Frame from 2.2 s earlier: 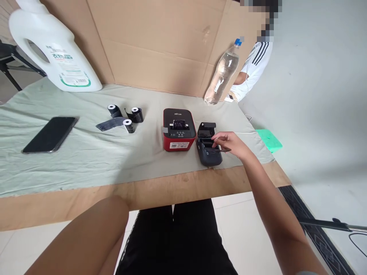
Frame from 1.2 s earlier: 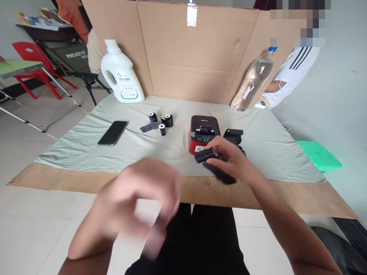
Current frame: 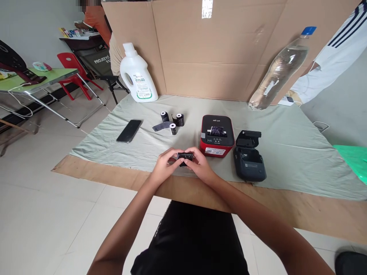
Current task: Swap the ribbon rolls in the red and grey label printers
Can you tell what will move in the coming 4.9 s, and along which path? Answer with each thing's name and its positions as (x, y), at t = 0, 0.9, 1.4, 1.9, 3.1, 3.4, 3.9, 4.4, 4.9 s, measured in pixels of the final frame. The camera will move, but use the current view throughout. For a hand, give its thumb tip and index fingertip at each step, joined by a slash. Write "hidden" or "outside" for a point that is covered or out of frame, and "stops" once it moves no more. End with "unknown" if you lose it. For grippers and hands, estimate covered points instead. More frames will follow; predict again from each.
black smartphone: (130, 130) (130, 130) (124, 129) hidden (104, 137) stops
black ribbon roll: (185, 157) (154, 120) stops
black ribbon roll: (165, 117) (165, 117) (165, 117) (165, 117) (175, 140) (194, 153) (197, 157) (196, 160) (199, 160)
left hand: (184, 160)/(184, 153) (154, 120)/(150, 113) (129, 135)/(117, 134) unknown
right hand: (183, 160)/(185, 154) (182, 163)/(183, 151) (183, 163)/(183, 152) (182, 163)/(183, 153) (187, 156)/(184, 152) (194, 153)/(192, 154) (195, 161)/(193, 146) (197, 172)/(192, 153) (199, 166)/(195, 149)

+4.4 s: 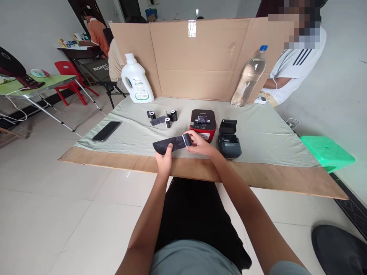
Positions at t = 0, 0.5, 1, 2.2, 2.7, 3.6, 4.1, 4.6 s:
grey label printer: (229, 143) (229, 143) (229, 143) (230, 145) (228, 146) (231, 121) (225, 110) (225, 111)
black ribbon roll: (186, 140) (189, 139) (231, 132) hidden hidden hidden hidden hidden
left hand: (171, 142)/(169, 143) (179, 149)/(175, 153) (218, 181)/(221, 183) (216, 194)/(219, 195) (216, 195)/(219, 196) (212, 189)/(214, 191) (211, 201)/(215, 202) (187, 133)/(190, 124)
right hand: (188, 150)/(183, 136) (189, 145)/(186, 133) (232, 136)/(226, 130) (234, 136)/(232, 140) (231, 137)/(230, 138) (222, 127)/(230, 121) (219, 114)/(233, 110) (219, 123)/(219, 120)

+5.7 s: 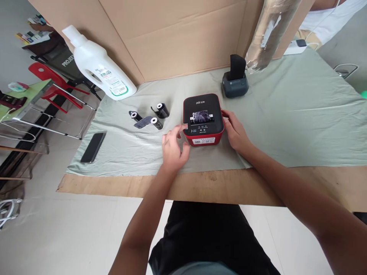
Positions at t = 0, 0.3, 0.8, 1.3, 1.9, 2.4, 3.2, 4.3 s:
black ribbon roll: (157, 124) (157, 124) (157, 124) (157, 124) (157, 124) (157, 124) (157, 124) (173, 106)
crinkled black ribbon roll: (201, 117) (201, 117) (201, 117) (204, 113) (199, 113) (155, 126) (148, 104) (146, 105)
left hand: (184, 141)/(181, 123) (180, 137)/(182, 119) (191, 117)/(194, 115) (191, 115)/(193, 110) (197, 115)/(198, 111) (154, 110)/(152, 112) (155, 103)/(149, 100) (173, 111)/(165, 104)

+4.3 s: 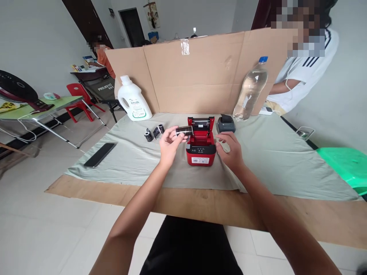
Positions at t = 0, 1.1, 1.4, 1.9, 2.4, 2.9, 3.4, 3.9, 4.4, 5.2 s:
grey label printer: (226, 125) (226, 125) (226, 125) (226, 125) (226, 125) (226, 125) (226, 125) (224, 122) (205, 155) (205, 155)
red label printer: (201, 146) (201, 146) (201, 146) (201, 144) (201, 147) (201, 144) (198, 119) stops
black ribbon roll: (183, 131) (198, 140) (199, 145) (200, 143) hidden hidden hidden hidden hidden hidden
left hand: (184, 134)/(178, 129) (194, 154)/(195, 149) (195, 151)/(199, 150) (198, 151)/(201, 150) (189, 140)/(193, 132) (194, 149)/(191, 137) (194, 116)/(194, 112) (197, 143)/(193, 133) (194, 161)/(191, 151) (193, 163)/(191, 153)
right hand: (218, 143)/(214, 136) (203, 137)/(203, 139) (205, 141)/(202, 142) (209, 118)/(206, 118) unknown

